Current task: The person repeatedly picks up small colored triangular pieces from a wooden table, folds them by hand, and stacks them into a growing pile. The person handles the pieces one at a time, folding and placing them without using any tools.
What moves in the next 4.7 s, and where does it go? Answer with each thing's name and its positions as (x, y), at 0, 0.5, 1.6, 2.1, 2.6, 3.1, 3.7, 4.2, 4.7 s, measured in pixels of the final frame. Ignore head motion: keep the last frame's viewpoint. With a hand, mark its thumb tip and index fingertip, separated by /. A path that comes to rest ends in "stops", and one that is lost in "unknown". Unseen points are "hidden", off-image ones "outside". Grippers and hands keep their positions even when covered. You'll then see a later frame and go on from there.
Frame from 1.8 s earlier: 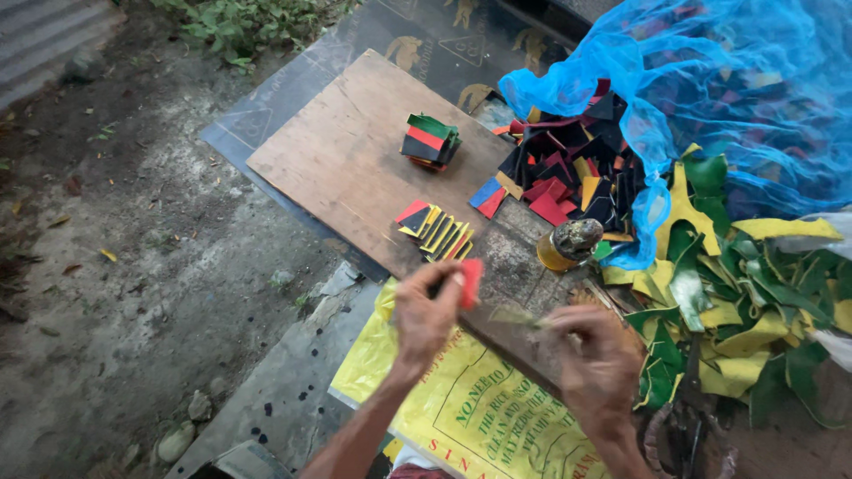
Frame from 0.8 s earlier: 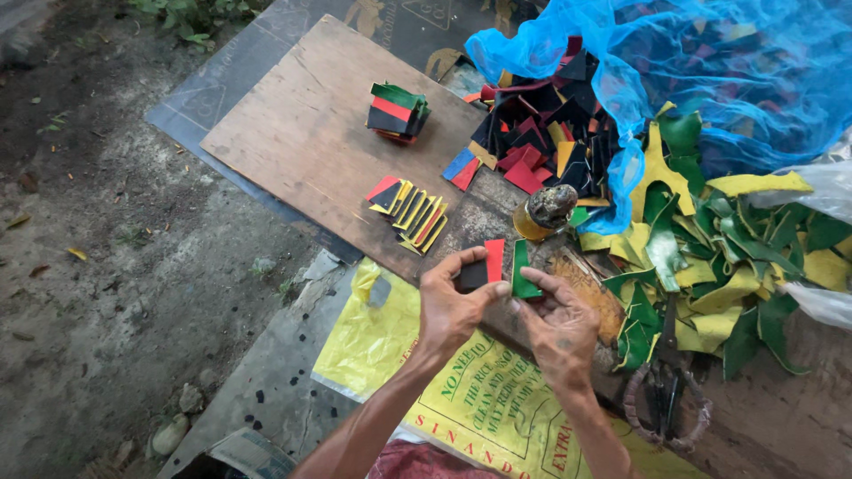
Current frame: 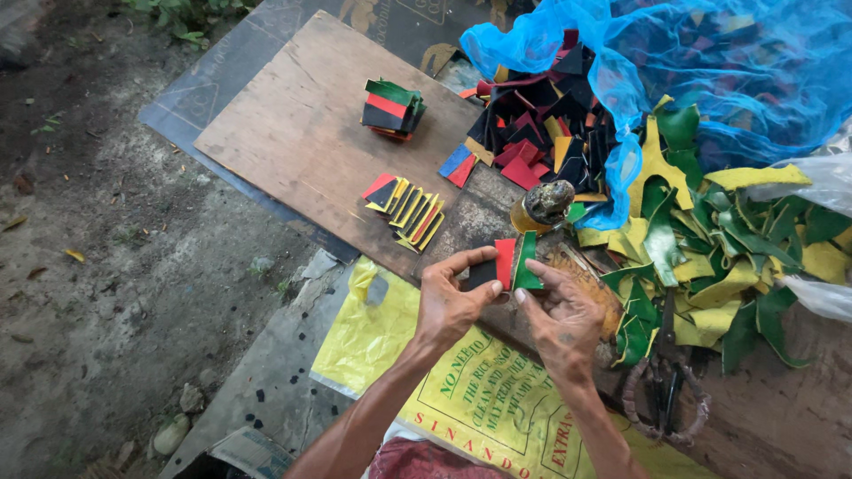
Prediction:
black piece with red stripe: (495, 267) (497, 266) (500, 266) (498, 268) (497, 272) (500, 276) (503, 281) stops
green tapered piece: (527, 261) (529, 260) (529, 260) (530, 262) (526, 268) (531, 276) (529, 284) stops
left hand: (500, 284)/(498, 253) (505, 283)/(499, 252) (508, 282)/(499, 252) (508, 284)/(500, 254) (507, 286)/(500, 250) (512, 289)/(508, 253) (513, 295)/(510, 262) (514, 287)/(511, 266) (518, 289)/(514, 267)

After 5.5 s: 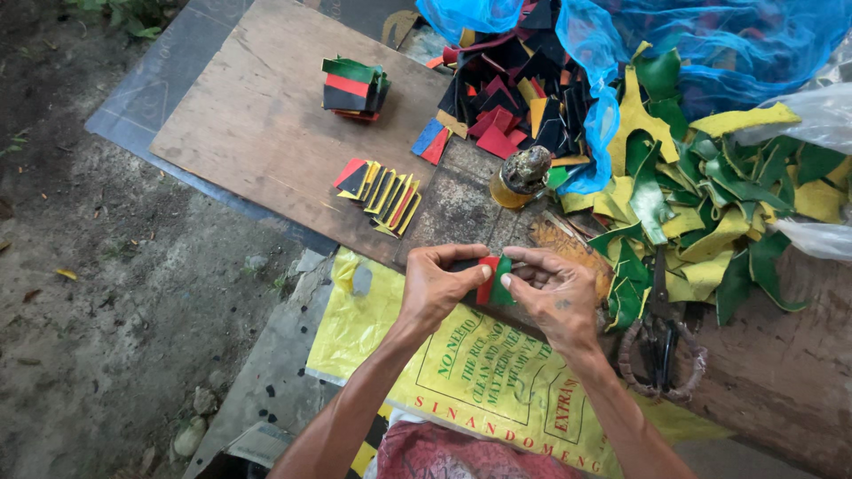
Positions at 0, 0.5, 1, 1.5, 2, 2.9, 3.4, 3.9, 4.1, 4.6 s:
black piece with red stripe: (482, 278) (480, 287) (479, 289) (477, 291) (477, 290) (480, 293) (485, 284) (475, 272) (479, 279) (350, 108)
green tapered piece: (503, 282) (502, 287) (503, 288) (500, 290) (499, 291) (504, 296) (511, 284) (504, 271) (505, 267) (351, 83)
left hand: (488, 270)/(486, 252) (489, 267)/(487, 257) (488, 267)/(483, 257) (488, 268)/(482, 260) (490, 269)/(485, 262) (492, 272)/(488, 264) (490, 267)/(481, 252) (477, 259)/(457, 246) (472, 272)/(462, 252) (332, 108)/(321, 103)
right hand: (506, 281)/(509, 251) (508, 281)/(508, 256) (507, 283)/(510, 255) (505, 284)/(505, 259) (504, 285)/(506, 258) (509, 271)/(522, 247) (504, 267)/(504, 271) (487, 289)/(508, 252) (486, 291)/(505, 248) (485, 264)/(496, 231)

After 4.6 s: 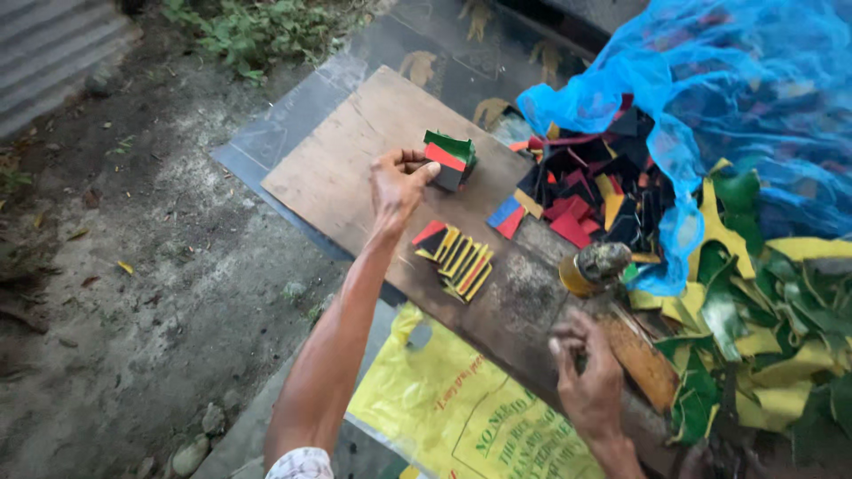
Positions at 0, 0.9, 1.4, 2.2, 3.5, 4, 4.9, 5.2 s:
black piece with red triangle: (430, 238) (430, 238) (432, 229) (396, 299) (532, 321) (552, 335) stops
green tapered piece: hidden hidden hidden (403, 282) (620, 345) (588, 337) stops
left hand: (435, 166)/(425, 159) (421, 265)/(421, 221) (420, 233)/(424, 216) (391, 278)/(384, 251) (531, 319)/(530, 302) (558, 354)/(555, 318) stops
right hand: (555, 342)/(571, 311) (472, 294)/(478, 262) (459, 266)/(441, 238) (430, 247)/(424, 229) (633, 365)/(634, 344) (590, 360)/(597, 338) stops

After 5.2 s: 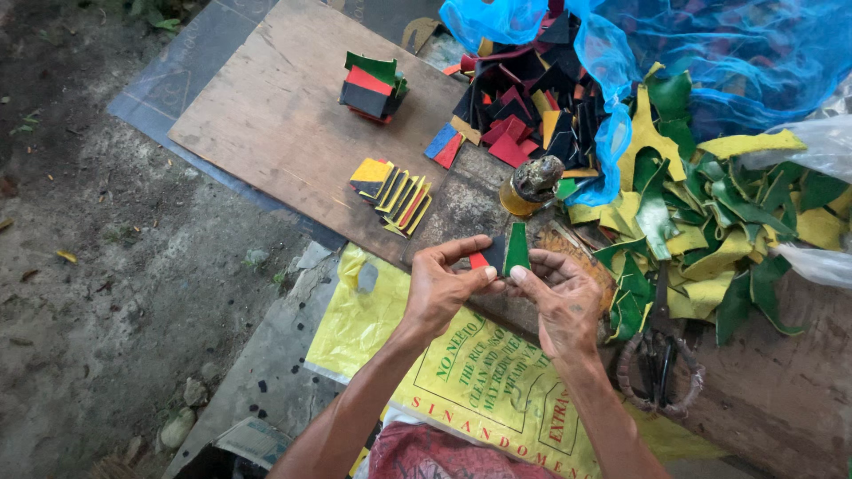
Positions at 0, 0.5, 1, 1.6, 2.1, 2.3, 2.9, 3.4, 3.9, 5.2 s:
black piece with red triangle: (487, 254) (489, 256) (487, 255) (485, 262) (490, 258) (489, 258) (491, 261) (493, 274) (491, 273) (482, 286)
green tapered piece: (516, 249) (517, 253) (517, 253) (513, 259) (517, 254) (518, 257) (518, 260) (522, 264) (518, 268) (515, 282)
left hand: (491, 268)/(488, 240) (497, 274)/(491, 241) (494, 273)/(486, 240) (493, 277)/(489, 243) (497, 271)/(497, 244) (498, 269)/(496, 245) (502, 274)/(498, 245) (506, 271)/(502, 251) stops
right hand: (520, 271)/(527, 254) (511, 279)/(518, 252) (510, 277)/(518, 248) (507, 283)/(512, 253) (511, 278)/(516, 246) (510, 278)/(515, 247) (511, 282)/(517, 249) (521, 281)/(526, 249) (517, 282)/(522, 250) (520, 275)/(522, 251)

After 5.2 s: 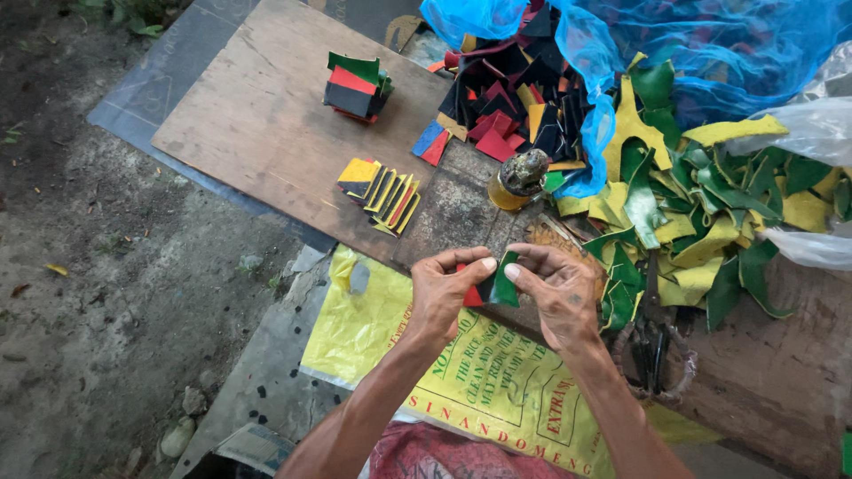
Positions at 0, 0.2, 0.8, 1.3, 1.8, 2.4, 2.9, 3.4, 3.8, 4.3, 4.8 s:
black piece with red triangle: (474, 285) (474, 284) (471, 285) (482, 270) (487, 275) (473, 290) (432, 251) (354, 105) (345, 102) stops
green tapered piece: (506, 279) (503, 279) (501, 282) (509, 277) (516, 277) (493, 262) (444, 227) (357, 83) (345, 77) stops
left hand: (489, 264)/(487, 253) (490, 265)/(488, 253) (491, 266)/(489, 256) (490, 276)/(485, 248) (492, 278)/(488, 265) (468, 262)/(470, 255) (399, 208)/(403, 214) (329, 71)/(322, 77) (299, 77)/(300, 82) (314, 160)/(308, 171) (352, 196)/(353, 176)
right hand: (510, 272)/(511, 248) (509, 271)/(512, 248) (507, 272)/(509, 251) (518, 268)/(527, 231) (512, 259)/(514, 258) (490, 280)/(497, 292) (484, 269)/(477, 253) (483, 263)/(485, 243) (481, 261)/(483, 244) (486, 262)/(487, 281) (392, 212)/(367, 169)

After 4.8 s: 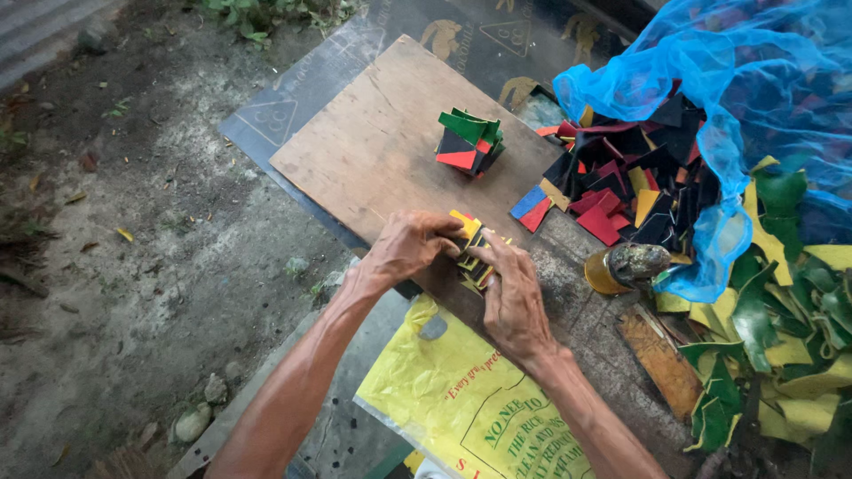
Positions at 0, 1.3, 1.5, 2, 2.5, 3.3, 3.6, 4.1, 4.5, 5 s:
yellow and black piece: (463, 225) (473, 308) (497, 353) (525, 335) (581, 334) (583, 334) (582, 334) (582, 334) (578, 332) (584, 339)
green tapered piece: hidden (493, 299) (521, 351) (643, 389) (616, 332) (611, 331) (611, 330) (609, 330) (609, 334) (617, 341)
left hand: (453, 246)/(459, 226) (470, 286)/(475, 268) (503, 329)/(511, 318) (522, 320)/(520, 308) (587, 350)/(591, 319) (592, 349)/(591, 316) (592, 350)/(590, 316) (590, 349)/(590, 315) (588, 344)/(587, 315) (596, 355)/(595, 323)
right hand: (497, 275)/(488, 230) (496, 305)/(498, 267) (522, 364)/(522, 315) (651, 408)/(666, 377) (626, 362)/(629, 347) (619, 357)/(622, 344) (618, 357)/(622, 344) (616, 357)/(617, 344) (640, 354)/(620, 347) (608, 368)/(616, 339)

